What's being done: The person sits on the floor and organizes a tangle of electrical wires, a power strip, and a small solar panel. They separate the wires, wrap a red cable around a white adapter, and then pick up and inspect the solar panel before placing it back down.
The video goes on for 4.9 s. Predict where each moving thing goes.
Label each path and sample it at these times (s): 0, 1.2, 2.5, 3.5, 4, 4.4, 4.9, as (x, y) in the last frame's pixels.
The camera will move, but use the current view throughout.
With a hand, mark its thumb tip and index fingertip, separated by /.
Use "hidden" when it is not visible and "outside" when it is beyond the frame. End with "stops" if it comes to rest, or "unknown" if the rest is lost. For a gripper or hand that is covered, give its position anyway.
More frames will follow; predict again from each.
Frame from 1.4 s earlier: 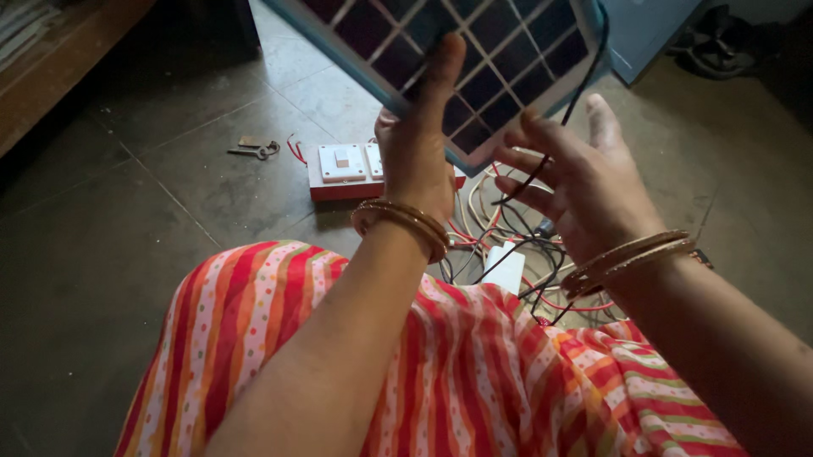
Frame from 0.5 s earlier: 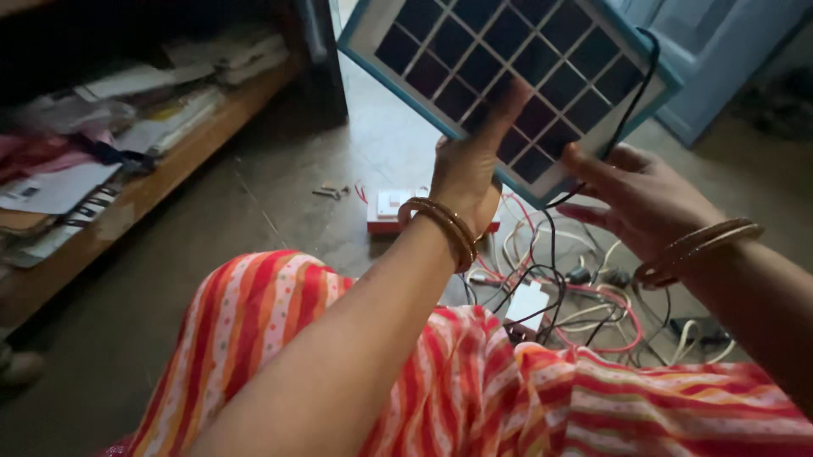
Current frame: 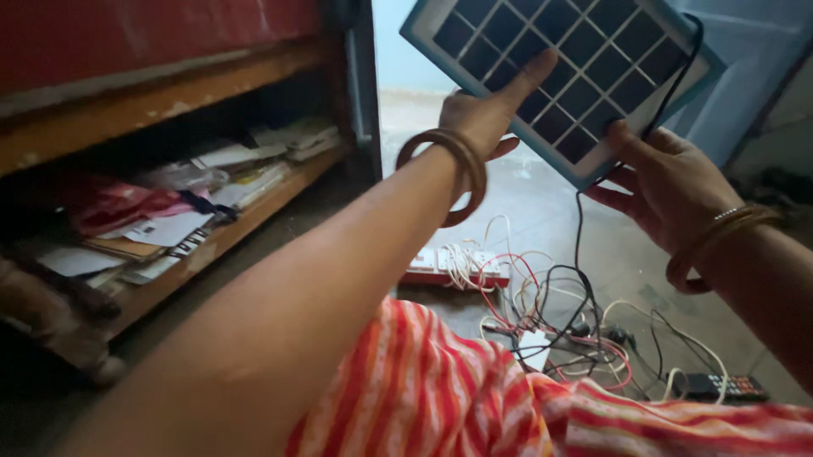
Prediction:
small blue-framed solar panel: (563, 61) (596, 32) (548, 44) (486, 141) (419, 68) (428, 122) (419, 139)
black solar panel cable: (579, 235) (628, 217) (593, 214) (538, 225) (497, 203) (479, 223) (460, 220)
left hand: (551, 62)/(515, 89) (569, 74)/(525, 78) (477, 17)/(444, 38) (497, 130)/(473, 147) (368, 53)/(386, 66) (369, 119)/(394, 114) (326, 185)/(370, 145)
right hand: (614, 123)/(601, 134) (646, 117)/(645, 117) (629, 50)/(602, 76) (526, 132)/(513, 131) (478, 96)/(454, 64) (477, 169)/(459, 135) (458, 204)/(449, 201)

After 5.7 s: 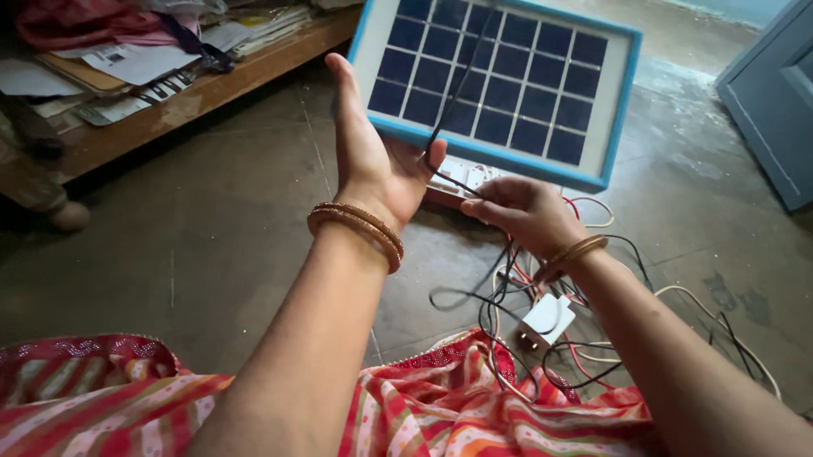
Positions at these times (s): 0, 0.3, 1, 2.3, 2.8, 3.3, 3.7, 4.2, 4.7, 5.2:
small blue-framed solar panel: (489, 83) (492, 112) (458, 161) (350, 216) (356, 231) (359, 238) (345, 251) stops
black solar panel cable: (473, 193) (478, 203) (516, 262) (470, 246) (463, 245) (457, 242) (456, 235) (460, 239) (452, 235) (456, 224)
left hand: (324, 54)/(401, 56) (345, 58)/(416, 76) (337, 119)/(392, 134) (286, 217)/(314, 227) (338, 242)/(337, 245) (370, 249)/(369, 268) (451, 217)/(443, 210) (458, 219)/(460, 216) (417, 195)/(414, 190) (425, 193)/(444, 182)
right hand: (472, 209)/(474, 210) (488, 219)/(497, 203) (531, 208)/(538, 206) (481, 253)/(478, 251) (463, 254)/(472, 250) (461, 249)/(467, 246) (474, 223)/(464, 243) (471, 223)/(465, 233) (474, 229)/(467, 240) (474, 285)/(468, 266)

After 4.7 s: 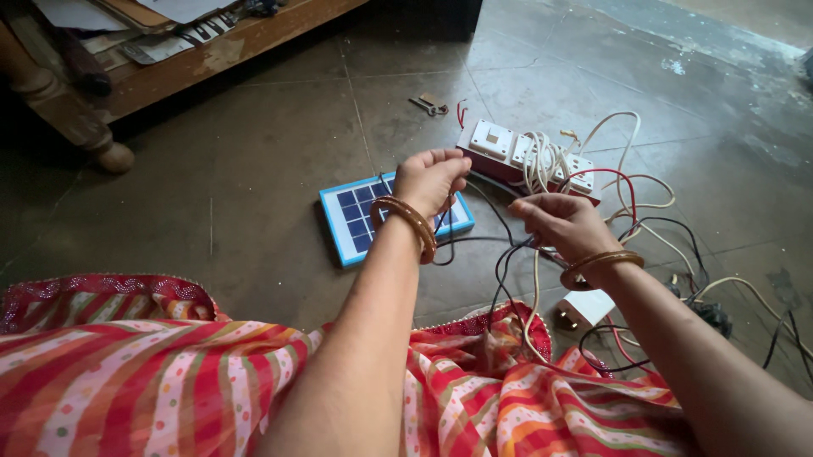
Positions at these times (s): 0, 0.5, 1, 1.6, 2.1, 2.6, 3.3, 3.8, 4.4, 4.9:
black solar panel cable: (498, 209) (507, 198) (512, 178) (518, 192) (513, 172) (510, 113) (425, 105) (503, 146) (489, 113) (513, 146)
left hand: (465, 164)/(463, 158) (477, 162)/(499, 151) (427, 148)/(444, 139) (508, 154)/(479, 154) (513, 169)/(507, 174) (477, 68)/(493, 116) (371, 103)/(395, 113) (548, 183)/(546, 167) outside/(471, 23) (448, 145)/(451, 113)
right hand: (522, 204)/(513, 215) (514, 262)/(508, 243) (581, 193)/(588, 186) (538, 194)/(539, 168) (511, 205)/(522, 170) (525, 193)/(523, 193) (566, 200)/(580, 186) (548, 163)/(543, 147) (574, 186)/(564, 188) (603, 192)/(579, 212)

